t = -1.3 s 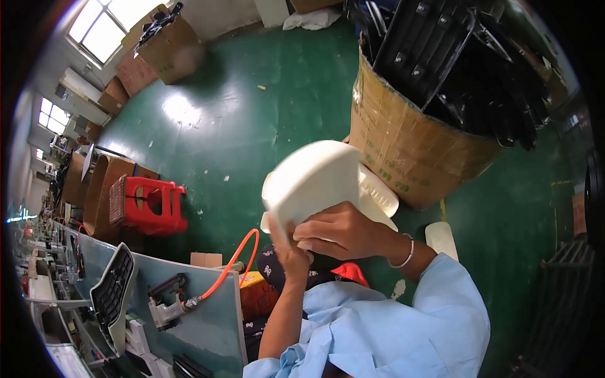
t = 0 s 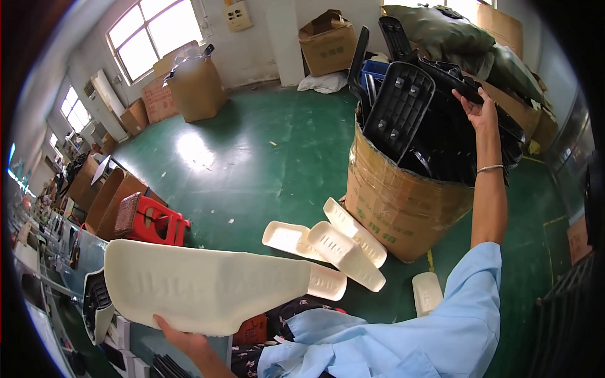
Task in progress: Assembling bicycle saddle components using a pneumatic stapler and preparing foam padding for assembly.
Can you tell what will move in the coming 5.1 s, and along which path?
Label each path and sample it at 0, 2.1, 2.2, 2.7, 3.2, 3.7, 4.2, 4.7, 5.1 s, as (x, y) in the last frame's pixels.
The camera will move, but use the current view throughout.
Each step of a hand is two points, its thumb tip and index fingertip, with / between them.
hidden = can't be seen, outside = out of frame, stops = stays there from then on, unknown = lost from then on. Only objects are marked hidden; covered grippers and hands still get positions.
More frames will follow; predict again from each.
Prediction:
cream foam saddle pad: (203, 285) (209, 313) (209, 313) (206, 316) (200, 318) (128, 317) (128, 315) (120, 317) (122, 310)
black plastic saddle base: (458, 87) (203, 309) (203, 309) (203, 314) (197, 317) (123, 311) (123, 311) (116, 314) (119, 309)
left hand: (155, 318)/(162, 302) (183, 364)/(187, 340) (183, 364)/(187, 340) (182, 356)/(187, 338) (174, 359)/(176, 341) outside/(115, 354) outside/(119, 358) (119, 374)/(128, 362) (211, 320)/(195, 324)
right hand: (478, 86)/(466, 87) (154, 311)/(140, 309) (154, 310)/(140, 308) (163, 324)/(140, 307) (101, 262)/(100, 244) (237, 166)/(237, 176) (300, 207)/(301, 215) (338, 266)/(340, 270) (333, 274)/(332, 273)

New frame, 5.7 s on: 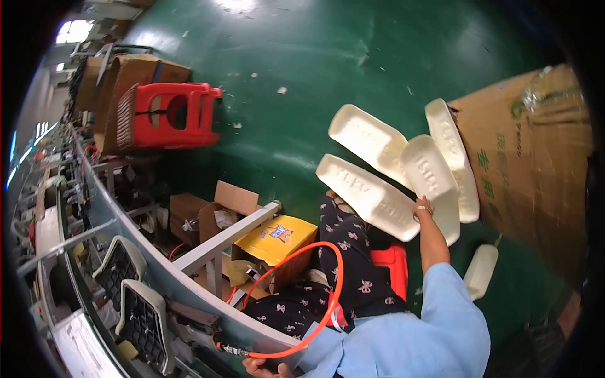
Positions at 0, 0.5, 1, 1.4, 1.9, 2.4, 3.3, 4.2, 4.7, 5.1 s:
cream foam saddle pad: (432, 186) (430, 192) (412, 197) (415, 257) outside outside outside outside stops
black plastic saddle base: hidden hidden hidden hidden hidden hidden hidden (257, 375) (276, 356) outside
left hand: (285, 365)/(257, 355) (294, 355)/(271, 349) (291, 350)/(271, 346) (338, 372)/(314, 360) outside/(293, 358) unknown
right hand: (415, 207)/(416, 200) (439, 193)/(436, 193) (427, 193)/(427, 187) (455, 254)/(450, 240) outside unknown

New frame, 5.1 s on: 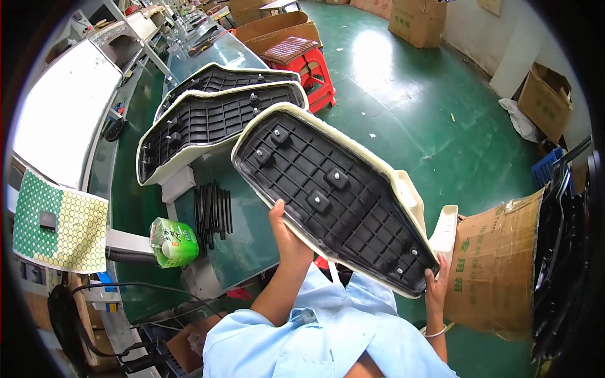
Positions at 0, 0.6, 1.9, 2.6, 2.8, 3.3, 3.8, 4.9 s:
cream foam saddle pad: (336, 198) (388, 179) (344, 154) (332, 158) stops
black plastic saddle base: (333, 198) (386, 179) (345, 153) (331, 158) stops
cream foam saddle pad: (474, 270) (474, 270) (474, 270) (474, 270) (474, 270) (375, 231) (406, 205) (454, 231)
left hand: (278, 202)/(300, 186) (345, 191)/(369, 176) (315, 240)/(293, 226) (298, 242)/(279, 228) (297, 239)/(280, 224) (302, 233)/(286, 215) (312, 233)/(296, 213) (435, 222)/(436, 220)
right hand: (426, 269)/(436, 257) (439, 295)/(441, 274) (349, 183)/(350, 185) (332, 200)/(334, 202) (339, 203)/(341, 206) (388, 239)/(393, 238) (417, 227)/(421, 227) (404, 280)/(397, 273)

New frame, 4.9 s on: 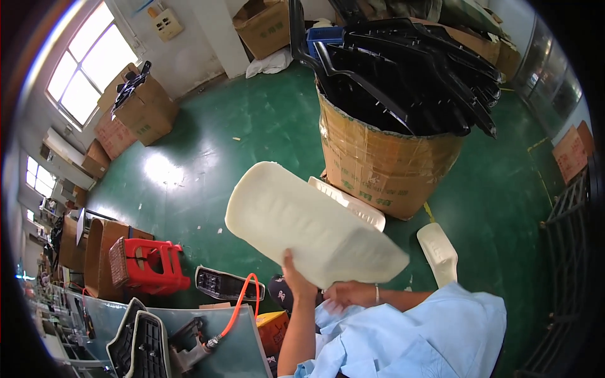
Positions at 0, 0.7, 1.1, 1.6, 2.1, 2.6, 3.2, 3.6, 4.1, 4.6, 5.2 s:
cream foam saddle pad: (310, 227) (292, 244) (257, 260) (205, 359) (212, 349) (215, 335) (243, 309) (276, 299) (283, 291) (262, 273) (213, 257)
black plastic saddle base: (364, 87) (369, 73) (390, 58) (234, 264) (230, 326) (231, 318) (250, 294) (287, 289) (291, 286) (271, 270) (220, 256)
left hand: (291, 251)/(294, 241) (276, 270)/(274, 259) (248, 290)/(255, 271) (198, 355)/(197, 329) (207, 366)/(204, 339) (208, 350)/(214, 326) (211, 331)/(213, 313) (253, 316)/(247, 307) (308, 298)/(309, 294) (285, 286)/(296, 278) (286, 329)/(290, 320)
right hand: (336, 296)/(329, 297) (398, 68)/(397, 67) (480, 64)/(474, 49) (379, 218)/(373, 203) (332, 261)/(322, 246) (343, 263)/(339, 246) (365, 294)/(350, 277) (345, 317)/(340, 304) (346, 306)/(342, 296) (323, 288)/(319, 275) (248, 262)/(244, 255)

